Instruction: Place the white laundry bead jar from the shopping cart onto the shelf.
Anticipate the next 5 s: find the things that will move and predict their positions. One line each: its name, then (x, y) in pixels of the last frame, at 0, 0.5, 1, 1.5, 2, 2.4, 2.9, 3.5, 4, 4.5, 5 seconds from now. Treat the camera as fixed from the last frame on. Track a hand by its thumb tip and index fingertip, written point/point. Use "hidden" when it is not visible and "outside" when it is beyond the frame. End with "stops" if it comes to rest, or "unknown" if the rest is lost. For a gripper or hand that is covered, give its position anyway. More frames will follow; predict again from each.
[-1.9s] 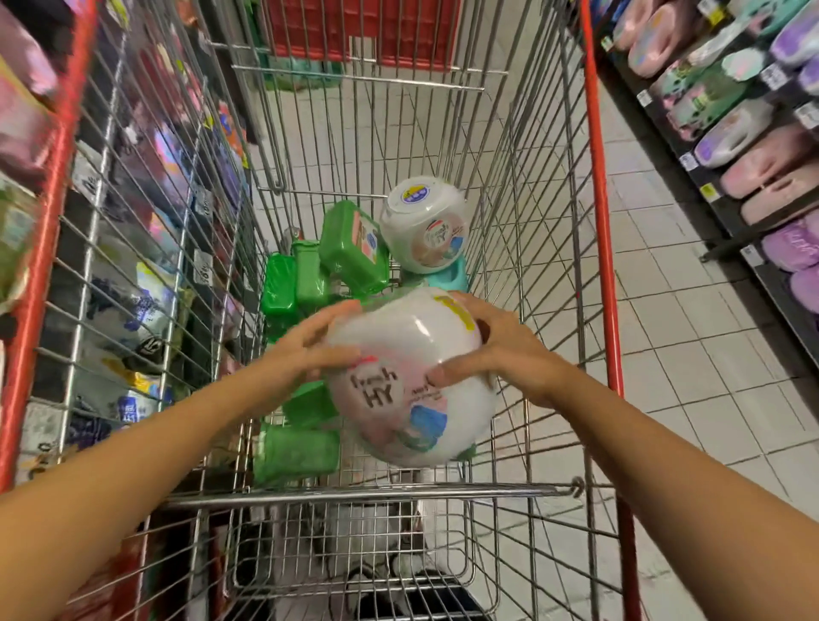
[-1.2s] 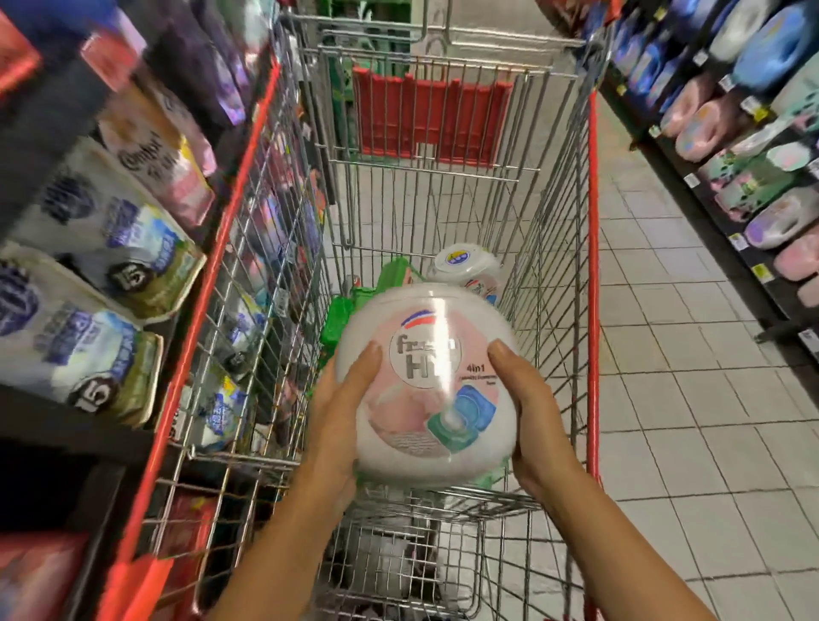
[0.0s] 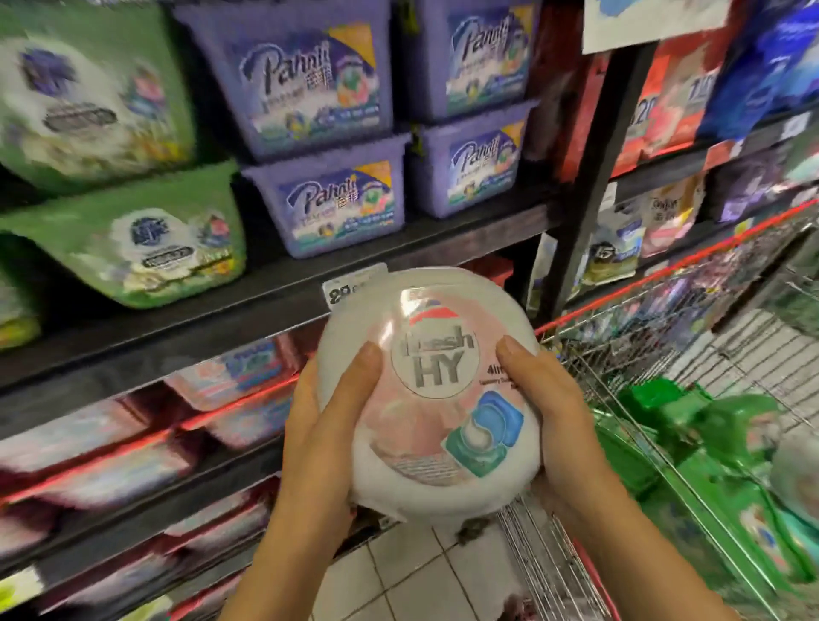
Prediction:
white laundry bead jar with pink label: (431, 393) (376, 26) hidden outside outside outside outside outside hidden hidden hidden
left hand: (378, 359)/(364, 332) outside unknown
right hand: (496, 353)/(478, 336) outside unknown

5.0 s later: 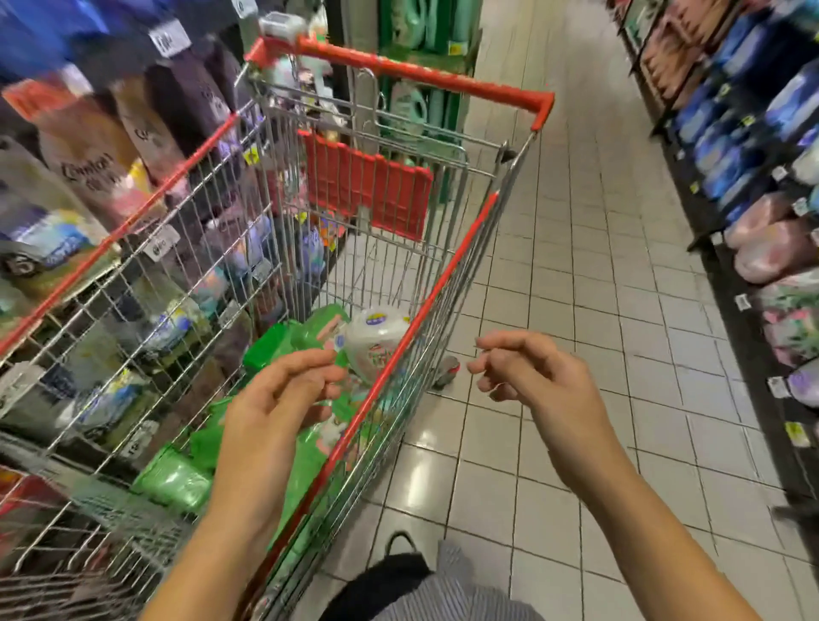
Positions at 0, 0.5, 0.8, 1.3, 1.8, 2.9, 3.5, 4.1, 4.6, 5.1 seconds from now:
white laundry bead jar with pink label: (377, 343) (377, 343) (377, 343) (376, 336) (366, 332) (289, 262) (186, 576) hidden hidden hidden
left hand: (317, 375)/(333, 360) (316, 261)/(318, 251) (328, 304)/(328, 305) (375, 355)/(348, 330) (361, 324)/(341, 323) (237, 249)/(249, 273) outside unknown
right hand: (493, 359)/(478, 351) (375, 186)/(368, 183) (360, 259)/(364, 261) (392, 357)/(386, 305) (390, 328)/(380, 310) (288, 217)/(278, 239) (111, 504)/(99, 535) unknown

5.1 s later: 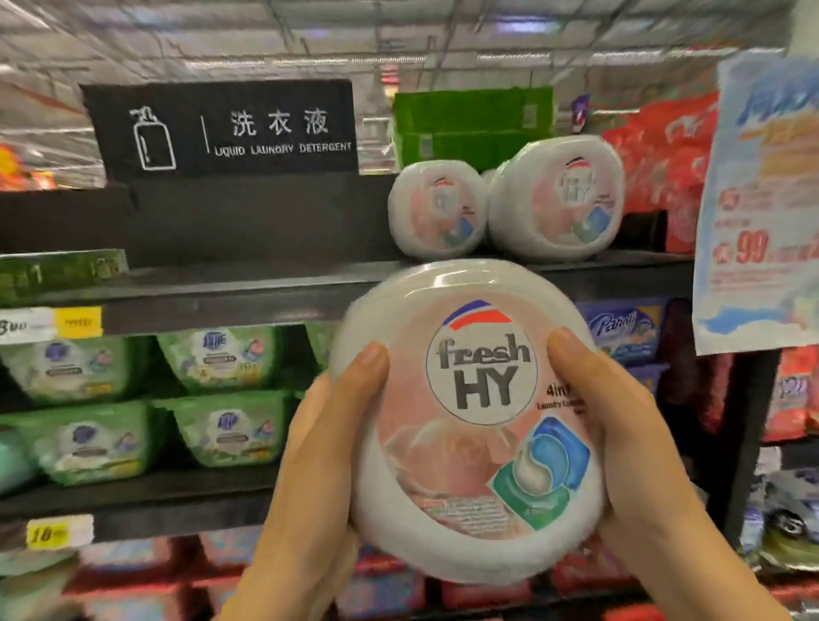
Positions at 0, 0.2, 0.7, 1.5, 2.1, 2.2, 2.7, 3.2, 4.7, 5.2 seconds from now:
white laundry bead jar with pink label: (559, 198) (559, 198) (559, 198) (559, 198) (559, 198) (559, 198) (564, 200) (569, 201) (575, 202) (573, 210)
white laundry bead jar with pink label: (470, 420) (444, 296) (451, 196) (459, 200) (449, 203) (448, 203) (449, 202) (448, 202) (446, 202) (434, 198)
left hand: (391, 363)/(404, 349) (378, 240)/(410, 238) (445, 197)/(403, 157) (450, 193)/(411, 166) (443, 193)/(401, 174) (442, 195)/(399, 175) (461, 221)/(395, 176) (457, 219)/(395, 175) (452, 214)/(382, 175) (499, 389)/(504, 379)
right hand: (546, 352)/(504, 338) (528, 235)/(489, 235) (498, 149)/(493, 159) (502, 169)/(511, 161) (483, 179)/(500, 163) (497, 180)/(521, 152) (547, 217)/(614, 167) (575, 204)/(607, 188) (587, 210)/(613, 188) (671, 400)/(664, 383)

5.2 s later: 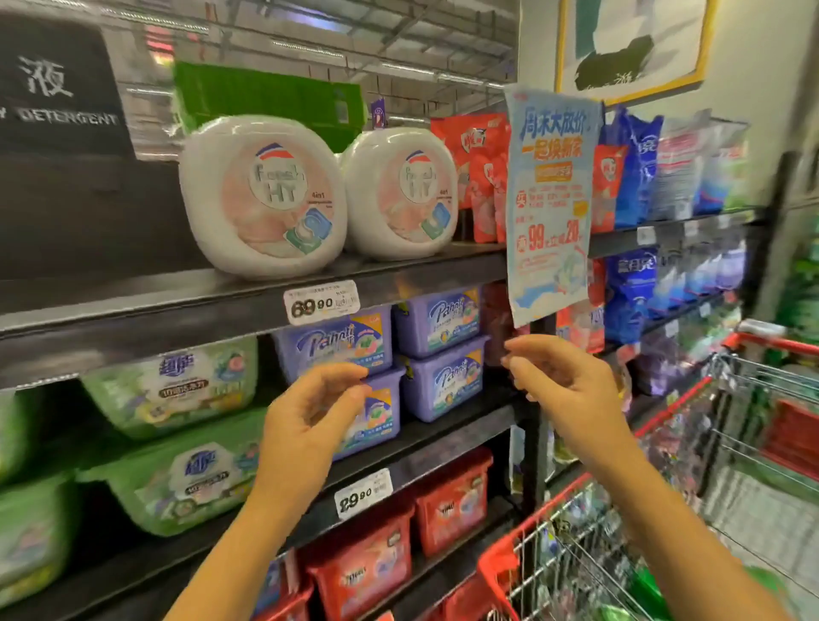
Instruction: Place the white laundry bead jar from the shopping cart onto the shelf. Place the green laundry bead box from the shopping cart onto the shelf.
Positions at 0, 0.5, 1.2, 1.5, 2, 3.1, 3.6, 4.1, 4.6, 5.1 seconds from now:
green laundry bead box: hidden (771, 619) (771, 619) (771, 619) (769, 611) (726, 528) (792, 562) (764, 550) outside outside
left hand: (370, 405)/(375, 394) outside outside (761, 548)/(744, 537) (740, 600)/(718, 592) (762, 560)/(736, 559) (787, 543)/(747, 529) (779, 543)/(724, 539) outside unknown
right hand: (515, 378)/(510, 365) outside outside outside (793, 580)/(800, 592) (759, 528)/(745, 525) outside/(770, 520) (803, 530)/(774, 517) outside outside

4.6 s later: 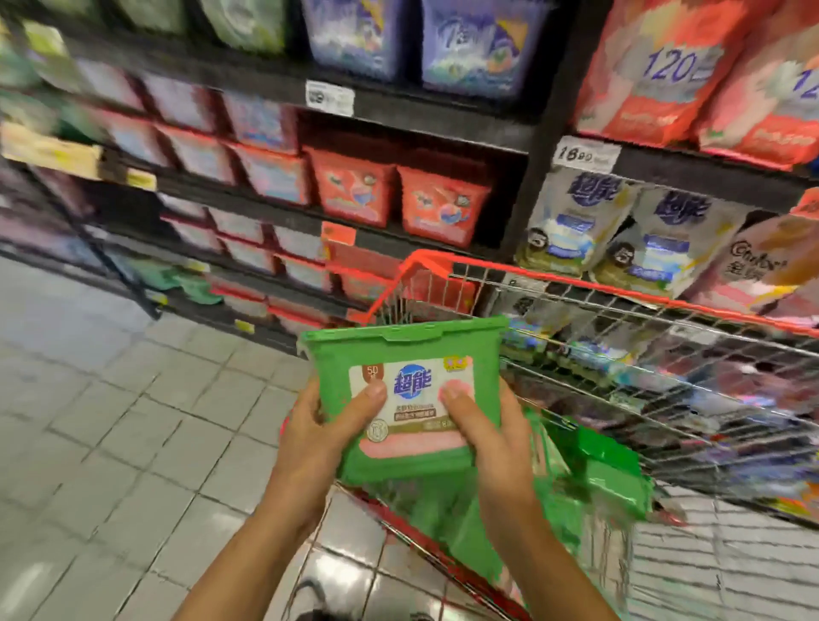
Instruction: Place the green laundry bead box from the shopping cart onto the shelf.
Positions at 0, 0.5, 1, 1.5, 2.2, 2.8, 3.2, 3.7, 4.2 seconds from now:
green laundry bead box: (409, 401) (23, 339) outside outside outside outside outside outside outside
left hand: (374, 397)/(362, 371) outside outside outside outside outside outside outside outside
right hand: (424, 397)/(437, 368) (45, 330)/(95, 302) outside outside outside outside outside outside outside

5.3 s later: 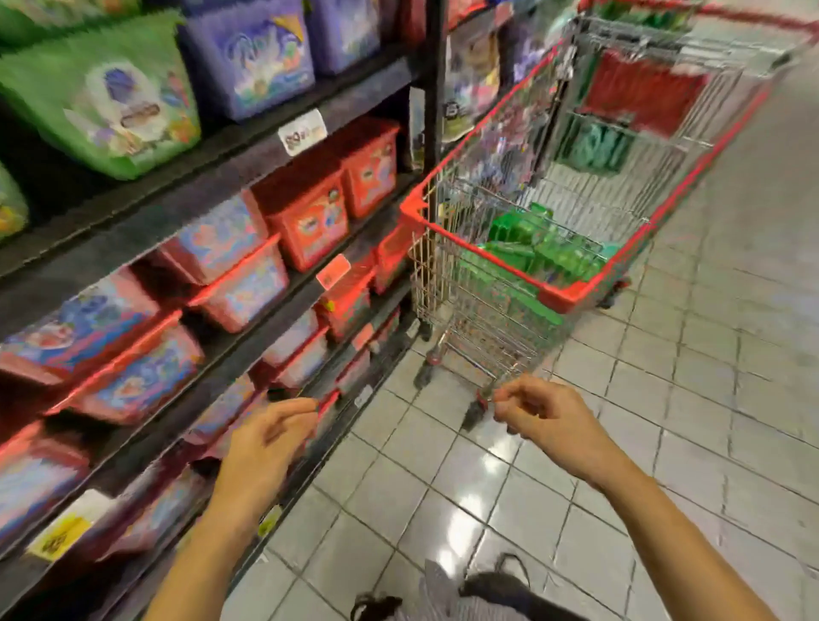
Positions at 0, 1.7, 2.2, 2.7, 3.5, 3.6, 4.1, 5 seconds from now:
green laundry bead box: hidden (590, 231) (564, 281) (558, 240) (619, 111) (618, 112) (612, 159) (538, 148)
left hand: (314, 421)/(323, 409) (551, 199)/(550, 207) (538, 259)/(526, 265) (525, 222)/(514, 237) (586, 113)/(567, 113) (593, 121)/(562, 111) (613, 160)/(569, 168) (509, 179)/(376, 166)
right hand: (497, 409)/(493, 405) (591, 187)/(589, 191) (578, 269)/(573, 274) (567, 221)/(569, 231) (626, 99)/(606, 110) (625, 92)/(600, 110) (599, 141)/(563, 155) (528, 79)/(445, 71)

